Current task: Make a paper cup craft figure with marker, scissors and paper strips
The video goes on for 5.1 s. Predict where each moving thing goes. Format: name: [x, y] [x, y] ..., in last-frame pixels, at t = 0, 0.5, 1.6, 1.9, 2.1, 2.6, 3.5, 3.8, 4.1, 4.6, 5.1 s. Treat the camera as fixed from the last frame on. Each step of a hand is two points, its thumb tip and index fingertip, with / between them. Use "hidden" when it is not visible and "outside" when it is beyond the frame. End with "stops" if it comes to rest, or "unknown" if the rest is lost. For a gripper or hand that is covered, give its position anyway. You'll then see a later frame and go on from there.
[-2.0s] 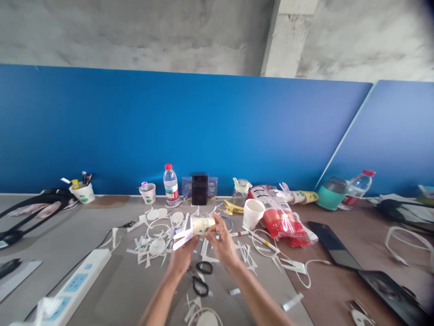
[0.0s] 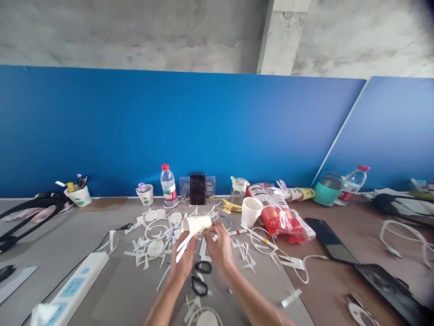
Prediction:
right hand: [208, 232]/[205, 235] [206, 231]/[210, 230] [218, 226]/[212, 223] [205, 235]/[199, 238] [205, 237]/[201, 240] stops

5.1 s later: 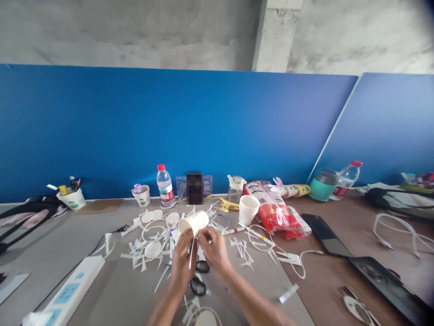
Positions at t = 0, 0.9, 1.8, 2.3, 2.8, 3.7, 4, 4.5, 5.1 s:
paper cup figure with paper ears: [195, 223] [197, 224] [199, 223] [197, 224] [200, 224] [195, 224] [194, 224] [198, 226] [196, 231]
small white tape backing strip: hidden hidden hidden hidden hidden [205, 228] [223, 215] hidden hidden
right hand: [202, 236]/[199, 241] [203, 236]/[201, 241] [205, 238]/[203, 244] [205, 238]/[203, 243] [207, 238]/[204, 243] [213, 232]/[213, 236] [228, 219]/[229, 224] [210, 227]/[212, 211] [203, 231]/[202, 221]

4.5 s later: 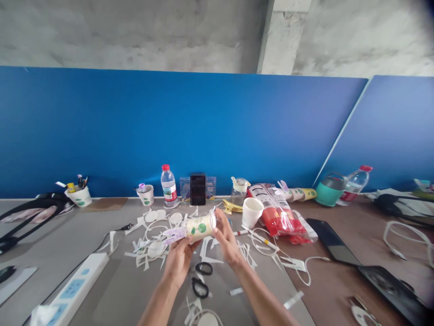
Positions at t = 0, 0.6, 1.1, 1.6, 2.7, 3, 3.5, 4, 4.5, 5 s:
paper cup figure with paper ears: [201, 226] [199, 232] [199, 233] [200, 229] [194, 225] [195, 225] [186, 225] [177, 223] [161, 219] [166, 220]
left hand: [193, 233]/[193, 228] [197, 234]/[197, 233] [193, 232]/[193, 232] [195, 233]/[196, 234] [189, 231]/[188, 231] [190, 231]/[190, 227] [178, 227]/[177, 225] [169, 226]/[169, 228] [155, 228]/[159, 235] [160, 228]/[164, 238]
right hand: [214, 228]/[215, 212] [207, 232]/[205, 222] [206, 235]/[205, 224] [224, 222]/[223, 216] [225, 224]/[220, 226] [210, 233]/[214, 215] [217, 232]/[215, 217] [231, 225]/[226, 218] [209, 235]/[204, 233] [238, 221]/[234, 215]

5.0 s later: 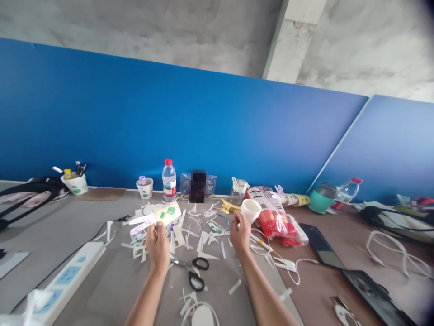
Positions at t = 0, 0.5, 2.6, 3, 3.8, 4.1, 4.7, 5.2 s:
paper cup figure with paper ears: [167, 214] [174, 215] hidden [156, 213] [167, 214] [177, 216] [195, 225] [197, 227]
right hand: [236, 220]/[232, 214] [220, 226]/[217, 219] [207, 236]/[199, 233] [204, 245]/[200, 234] [213, 235]/[215, 231] [216, 230]/[218, 225] [216, 230]/[213, 225] [216, 237]/[212, 227]

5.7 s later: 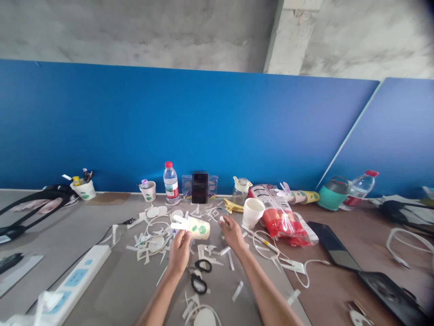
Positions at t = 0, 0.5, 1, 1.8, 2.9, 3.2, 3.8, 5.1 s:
paper cup figure with paper ears: [198, 228] [199, 229] [203, 233] [197, 228] [198, 230] [203, 235] [206, 241] [208, 243]
two-pronged paper cutout with green print: [222, 221] [219, 224] [215, 220] [214, 223] [217, 225] [214, 231] stops
left hand: [191, 230]/[185, 244] [192, 231]/[187, 244] [196, 233]/[194, 243] [190, 230]/[185, 243] [191, 231]/[187, 243] [196, 234]/[194, 244] [199, 236]/[197, 246] [200, 237]/[200, 246]
right hand: [221, 221]/[218, 220] [224, 220]/[225, 210] [222, 219]/[225, 211] [219, 231]/[210, 224] [220, 225]/[222, 208] [218, 231]/[214, 213] [214, 234]/[211, 214] [206, 235]/[216, 206]

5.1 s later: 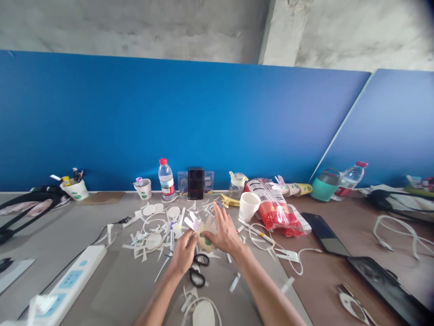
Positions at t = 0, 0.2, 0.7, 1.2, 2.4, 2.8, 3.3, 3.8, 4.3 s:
paper cup figure with paper ears: [205, 238] [203, 233] [200, 227] [201, 225] [201, 228] [201, 228] [202, 229] [200, 231] [197, 227]
two-pronged paper cutout with green print: [210, 225] [208, 220] [202, 215] [203, 215] [206, 218] [206, 217] [206, 217] [202, 220] [197, 217]
left hand: [197, 233]/[198, 241] [194, 230]/[193, 240] [190, 227]/[189, 238] [191, 228]/[192, 238] [193, 228]/[192, 239] [192, 227]/[189, 240] [196, 230]/[195, 240] [199, 230]/[199, 232] [194, 228]/[197, 229]
right hand: [203, 231]/[212, 202] [204, 226]/[217, 201] [205, 222]/[208, 211] unknown

